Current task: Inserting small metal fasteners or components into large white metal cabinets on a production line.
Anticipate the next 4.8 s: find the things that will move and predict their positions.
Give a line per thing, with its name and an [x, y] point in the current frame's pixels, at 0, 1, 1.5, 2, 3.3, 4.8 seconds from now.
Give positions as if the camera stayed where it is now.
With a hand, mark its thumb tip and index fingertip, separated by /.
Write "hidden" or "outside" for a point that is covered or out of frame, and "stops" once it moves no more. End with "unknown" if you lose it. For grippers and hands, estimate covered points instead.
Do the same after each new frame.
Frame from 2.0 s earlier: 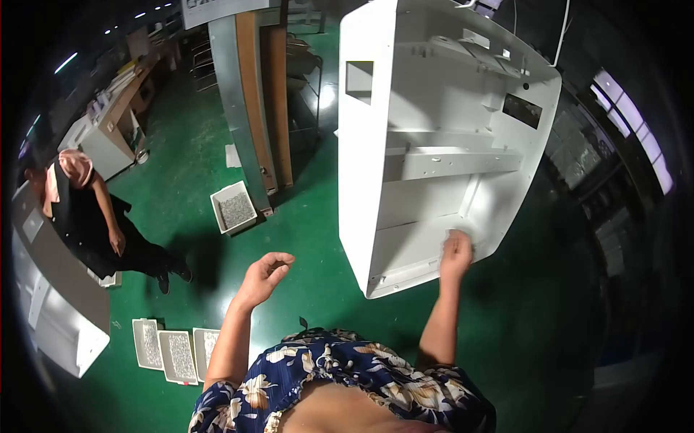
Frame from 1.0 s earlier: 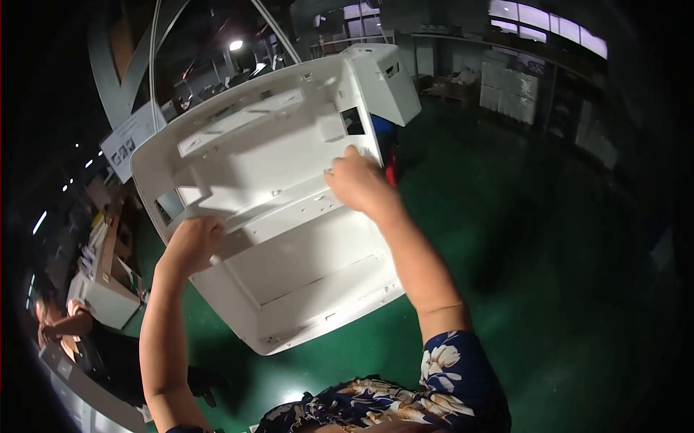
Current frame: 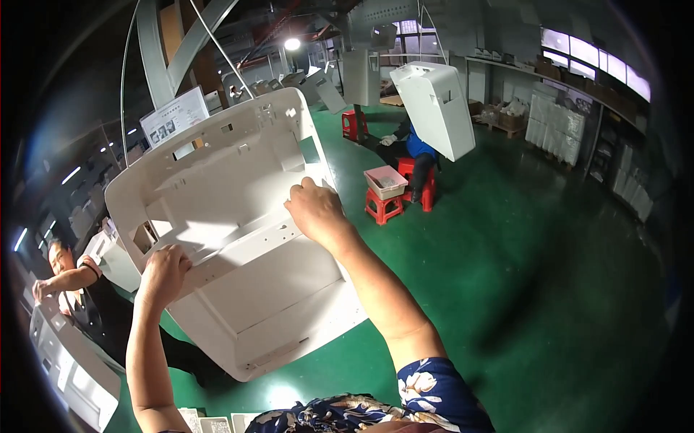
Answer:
white metal cabinet shell: [236, 238] [259, 245] [248, 242] [246, 237] [228, 271] [180, 287]
left hand: [188, 263]/[180, 261] [179, 259]/[181, 257] [186, 273]/[187, 266] [174, 225]/[179, 225] [127, 196]/[126, 208] [224, 385]/[228, 386]
right hand: [288, 205]/[300, 201] [281, 199]/[287, 193] [240, 199]/[240, 205] [230, 197]/[233, 200] [199, 164]/[202, 161] [236, 367]/[234, 359]

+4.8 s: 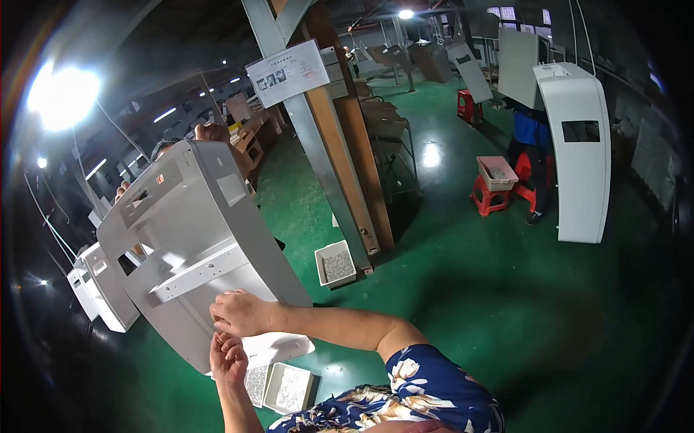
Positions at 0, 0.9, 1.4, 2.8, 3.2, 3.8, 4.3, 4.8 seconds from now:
white metal cabinet shell: [201, 260] [199, 265] [192, 263] [205, 260] [198, 259] [197, 254] [191, 257] [188, 247]
left hand: [217, 332]/[217, 334] [170, 319]/[176, 319] [168, 318]/[174, 318] [172, 325]/[179, 324] [174, 323]/[181, 321] [192, 323]/[191, 340] [194, 326]/[189, 336] [186, 324]/[183, 331]
right hand: [219, 325]/[222, 319] [139, 210]/[145, 198] [160, 185]/[166, 186] [206, 154]/[205, 163] [191, 191]/[186, 203] [170, 275]/[173, 271] [192, 186]/[190, 195] [215, 195]/[217, 189]

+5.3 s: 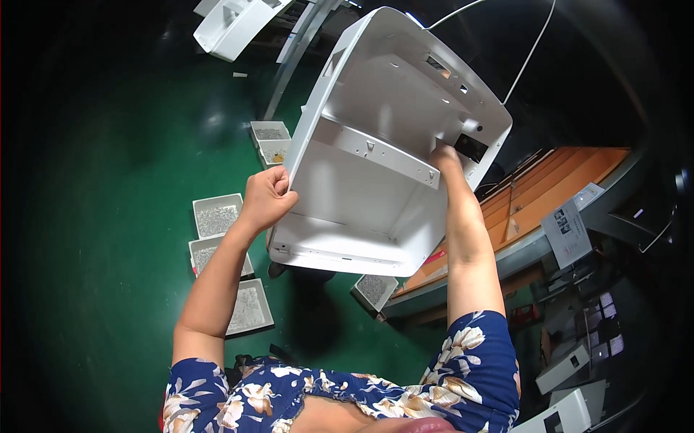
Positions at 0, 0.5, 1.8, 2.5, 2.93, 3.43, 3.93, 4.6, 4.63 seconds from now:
white metal cabinet shell: [380, 152] [463, 143] stops
white metal cabinet shell: [558, 418] [558, 418] [558, 418] [558, 418] [558, 418] [558, 418] [558, 418] [534, 371] [534, 372]
left hand: [288, 193]/[272, 193] [261, 192]/[251, 211] [215, 368]/[216, 375] [220, 358]/[218, 364] [245, 317]/[243, 321] [228, 330]/[225, 329] [300, 331]/[294, 333] [539, 355]/[538, 353] [537, 352]/[536, 351]
right hand: [434, 153]/[436, 150] [470, 202]/[461, 209] [328, 353]/[328, 359] [351, 402]/[353, 406] [323, 387]/[320, 389] [319, 405]/[315, 408] outside [563, 371]/[562, 375] [566, 374]/[564, 377]

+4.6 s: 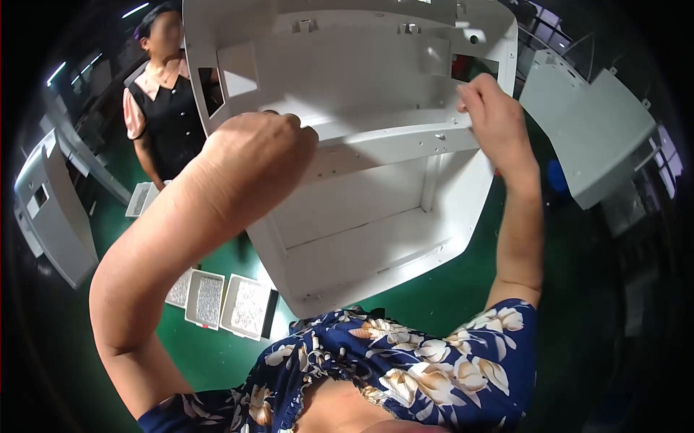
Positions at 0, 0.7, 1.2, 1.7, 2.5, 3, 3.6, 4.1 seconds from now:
white metal cabinet shell: [363, 149] [357, 128] [355, 129] [355, 131] [361, 133] [374, 153] [441, 162] [441, 162]
left hand: [281, 152]/[282, 150] [264, 102]/[266, 99] [260, 120]/[266, 114] [295, 79]/[299, 87] [254, 38]/[256, 36] [268, 51]/[273, 43] [381, 114]/[390, 128] [324, 245]/[334, 242]
right hand: [450, 95]/[458, 100] [462, 58]/[461, 67] [406, 91]/[414, 92] [399, 31]/[403, 35] [355, 17]/[364, 22] [355, 37]/[357, 47] [385, 46]/[380, 58] [399, 205]/[390, 189]

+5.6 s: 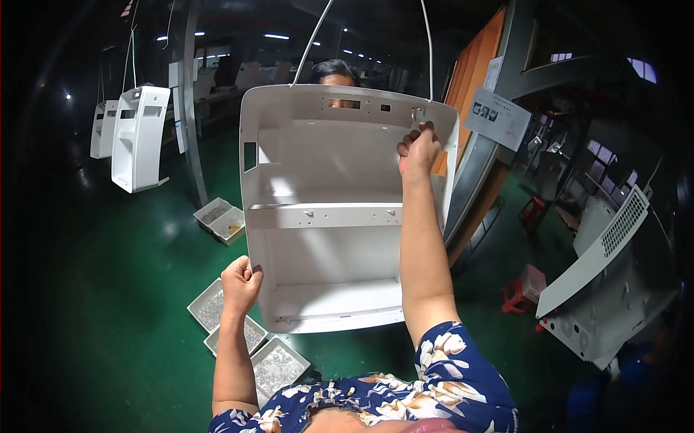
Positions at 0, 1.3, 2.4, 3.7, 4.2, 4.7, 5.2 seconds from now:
white metal cabinet shell: [342, 213] [317, 218] [303, 188] [389, 229] stops
handful of small fasteners: hidden hidden hidden outside [310, 423] hidden hidden
left hand: [257, 270]/[245, 278] [256, 285]/[244, 289] [239, 273]/[229, 278] outside [297, 416]/[304, 416] [258, 389]/[263, 387] [345, 412]/[337, 415]
right hand: [425, 122]/[418, 126] [271, 174]/[269, 177] [355, 159]/[358, 156] [404, 377]/[406, 379] [395, 361]/[392, 364] [436, 388]/[435, 390] [436, 385]/[434, 387]

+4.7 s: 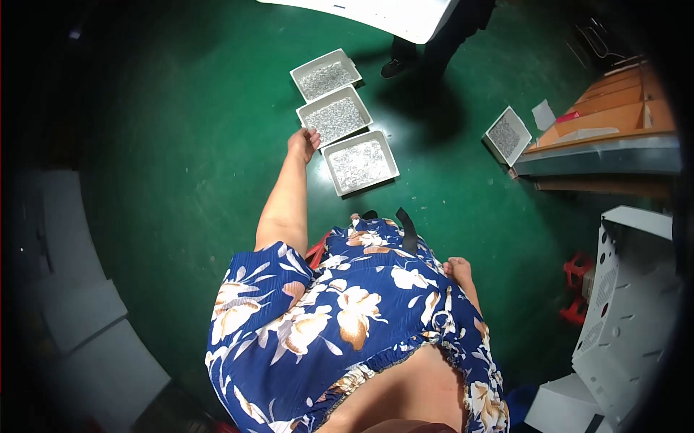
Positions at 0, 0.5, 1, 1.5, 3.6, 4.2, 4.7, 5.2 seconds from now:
left hand: [304, 127]/[311, 128] [365, 205]/[357, 203] [560, 213]/[556, 213] [554, 285]/[551, 281] outside outside [507, 401]/[503, 386] [505, 412]/[504, 398]
right hand: [450, 259]/[447, 260] [451, 255]/[448, 255] [600, 374]/[600, 365] [553, 361]/[554, 355] [480, 372]/[477, 364] unknown

